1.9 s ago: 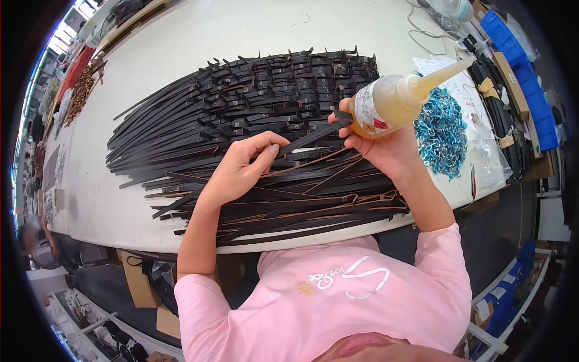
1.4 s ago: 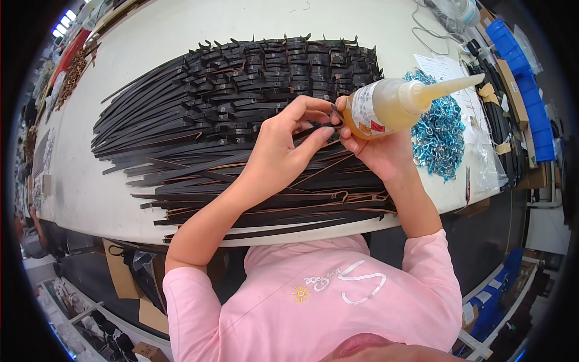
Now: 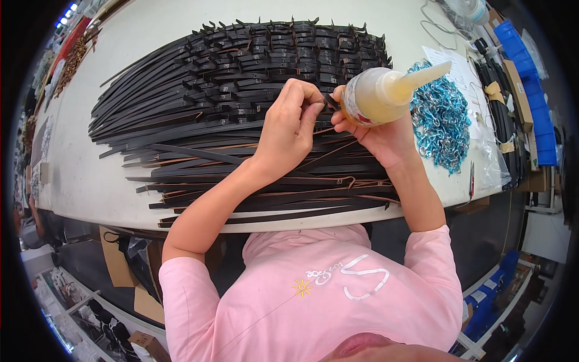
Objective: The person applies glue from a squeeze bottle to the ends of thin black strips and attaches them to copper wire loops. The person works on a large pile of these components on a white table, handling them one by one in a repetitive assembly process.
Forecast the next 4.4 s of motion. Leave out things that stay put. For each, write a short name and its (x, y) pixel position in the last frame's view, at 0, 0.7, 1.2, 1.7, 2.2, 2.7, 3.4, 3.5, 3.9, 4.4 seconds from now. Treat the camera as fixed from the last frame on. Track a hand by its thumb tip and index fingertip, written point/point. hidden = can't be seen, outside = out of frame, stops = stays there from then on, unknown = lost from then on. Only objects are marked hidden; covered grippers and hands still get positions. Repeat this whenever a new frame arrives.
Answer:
glue squeeze bottle: (380, 96) (385, 93) (380, 93) (384, 86) (472, 147) (446, 191) (447, 171) stops
thin black leather strip: (249, 136) (230, 134) (235, 143) (231, 139) (217, 142) (226, 145) (240, 148) (240, 145) (236, 148) (234, 147)
left hand: (316, 106)/(315, 102) (310, 110)/(311, 102) (314, 113)/(317, 105) (312, 114)/(324, 99) (307, 108)/(317, 82) (309, 120)/(321, 98) (316, 149)/(325, 132) (316, 148)/(322, 134) (322, 141)/(317, 131) (323, 138)/(316, 127)
right hand: (390, 77)/(343, 84) (391, 77)/(344, 88) (389, 75)/(342, 85) (386, 76)/(343, 83) (497, 122)/(464, 113) (441, 177)/(440, 168) (338, 148)/(338, 145) (337, 145)/(334, 146) (332, 138)/(328, 144) (333, 136)/(329, 142)

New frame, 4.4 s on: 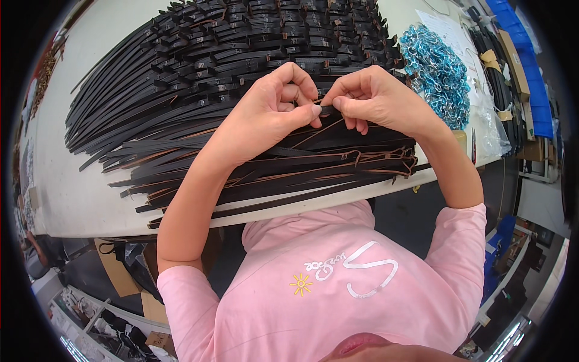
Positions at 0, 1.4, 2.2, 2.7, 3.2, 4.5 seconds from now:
thin black leather strip: (217, 130) (222, 140) (211, 146) (204, 143) (218, 142) (226, 144)
left hand: (323, 109)/(313, 97) (319, 113)/(325, 105) (312, 108)/(315, 101) (293, 88)/(295, 85) (325, 112)/(323, 101) (320, 117)/(329, 95)
right hand: (333, 106)/(328, 113) (339, 108)/(338, 113) (333, 108)/(333, 114) (336, 101)/(335, 110) (341, 103)/(339, 108) (352, 109)/(352, 100)

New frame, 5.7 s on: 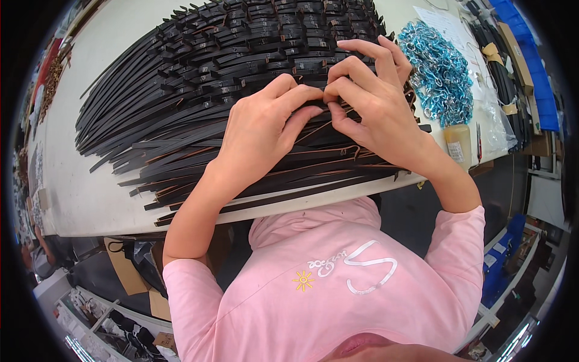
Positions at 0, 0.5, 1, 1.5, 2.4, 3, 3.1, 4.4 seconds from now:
thin black leather strip: (220, 140) (217, 126) (216, 143) (269, 109) (230, 124) (223, 136) (219, 135) (228, 133)
small red-handled thread snips: (479, 143) (479, 143) (479, 143) (479, 143) (493, 168) (379, 135) (354, 123) (339, 115)
left hand: (310, 106)/(316, 96) (305, 97)/(304, 92) (309, 101)/(310, 106) (294, 99)/(296, 102) (319, 109)/(322, 97) (316, 111)/(314, 113) (315, 109)/(313, 111) (308, 111)/(307, 105)
right hand: (338, 101)/(338, 98) (359, 98)/(354, 96) (342, 103)/(337, 91) (357, 91)/(361, 82) (492, 171)/(493, 165) (380, 144)/(372, 138) (355, 131)/(349, 124) (334, 116)/(329, 111)

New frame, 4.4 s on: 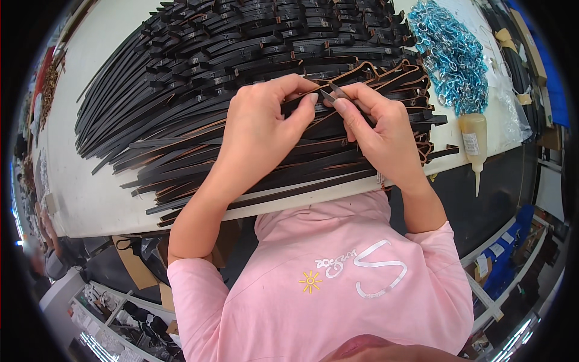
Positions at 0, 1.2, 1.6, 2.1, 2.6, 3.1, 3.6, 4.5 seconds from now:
small red-handled thread snips: (346, 102) (346, 100) (345, 99) (341, 97) (346, 98) (345, 97) (355, 93) (348, 96)
left hand: (310, 100)/(309, 92) (308, 98)/(308, 92) (312, 99)/(312, 90) (316, 93)/(317, 91) (317, 93)/(320, 91) (316, 93)/(314, 91) (319, 82)/(320, 93) (311, 90)/(310, 88)

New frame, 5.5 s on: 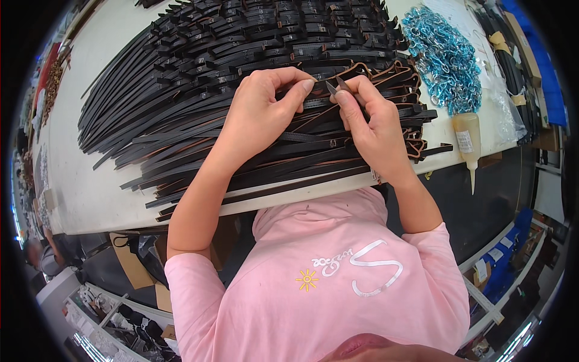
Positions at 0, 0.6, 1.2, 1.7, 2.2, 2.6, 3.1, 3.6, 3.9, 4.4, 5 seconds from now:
glue squeeze bottle: (467, 139) (467, 139) (467, 139) (467, 139) (467, 139) (467, 139) (467, 139) (467, 139) (462, 136) (536, 100) (413, 21)
thin black leather strip: (222, 124) (223, 127) (214, 132) (210, 131) (213, 130) (249, 116) (210, 115) (194, 120) (223, 120) (228, 116) (185, 125)
small red-handled thread snips: (346, 94) (340, 96) (336, 99) (339, 97) (367, 104) (446, 138) (509, 152) (489, 126) stops
left hand: (310, 86)/(310, 88) (311, 90)/(310, 87) (317, 87)/(315, 95) (311, 73)/(319, 91) (310, 103)/(319, 72) (301, 107)/(310, 95) (243, 97)/(254, 78) (222, 103)/(233, 78) (257, 109)/(264, 92) (268, 101)/(274, 81) (263, 109)/(265, 91)
right hand: (337, 98)/(338, 98) (335, 98)/(334, 100) (330, 104)/(335, 100) (331, 102)/(334, 100) (334, 104)/(341, 79) (411, 145)/(414, 149) (505, 150)/(499, 149) (478, 126)/(477, 111) (456, 134)/(458, 118) unknown

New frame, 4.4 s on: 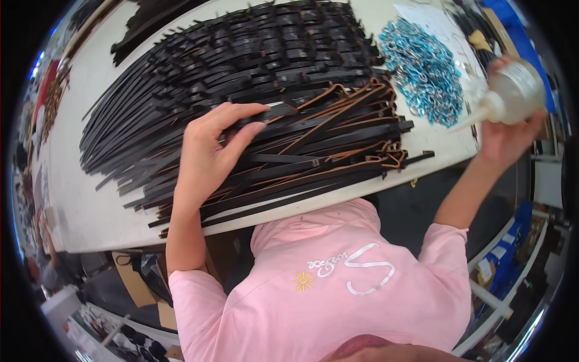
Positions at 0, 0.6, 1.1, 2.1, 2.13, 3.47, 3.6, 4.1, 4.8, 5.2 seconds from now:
glue squeeze bottle: (511, 94) (378, 41) (316, 74) (370, 62) (369, 62) (384, 37) (382, 38) (395, 29) (386, 69) (376, 64)
thin black leather strip: (222, 141) (184, 150) (195, 148) (203, 155) (203, 155) (202, 150) (197, 152) (194, 158) (202, 149) (201, 149)
left hand: (256, 127)/(260, 108) (253, 133)/(253, 117) (286, 125)/(280, 113) (274, 137)/(275, 124) (275, 137)/(276, 124) (276, 138)/(275, 127) (278, 139)/(275, 129) (281, 139)/(278, 131) (277, 139)/(274, 131) (274, 136)/(273, 128)
right hand: (546, 124)/(511, 59) (438, 15)/(393, 0) (328, 36)/(285, 88) (416, 43)/(398, 21) (412, 42)/(398, 21) outside (420, 15)/outside (423, 22)/outside (423, 46)/(408, 30) (409, 45)/(402, 22)

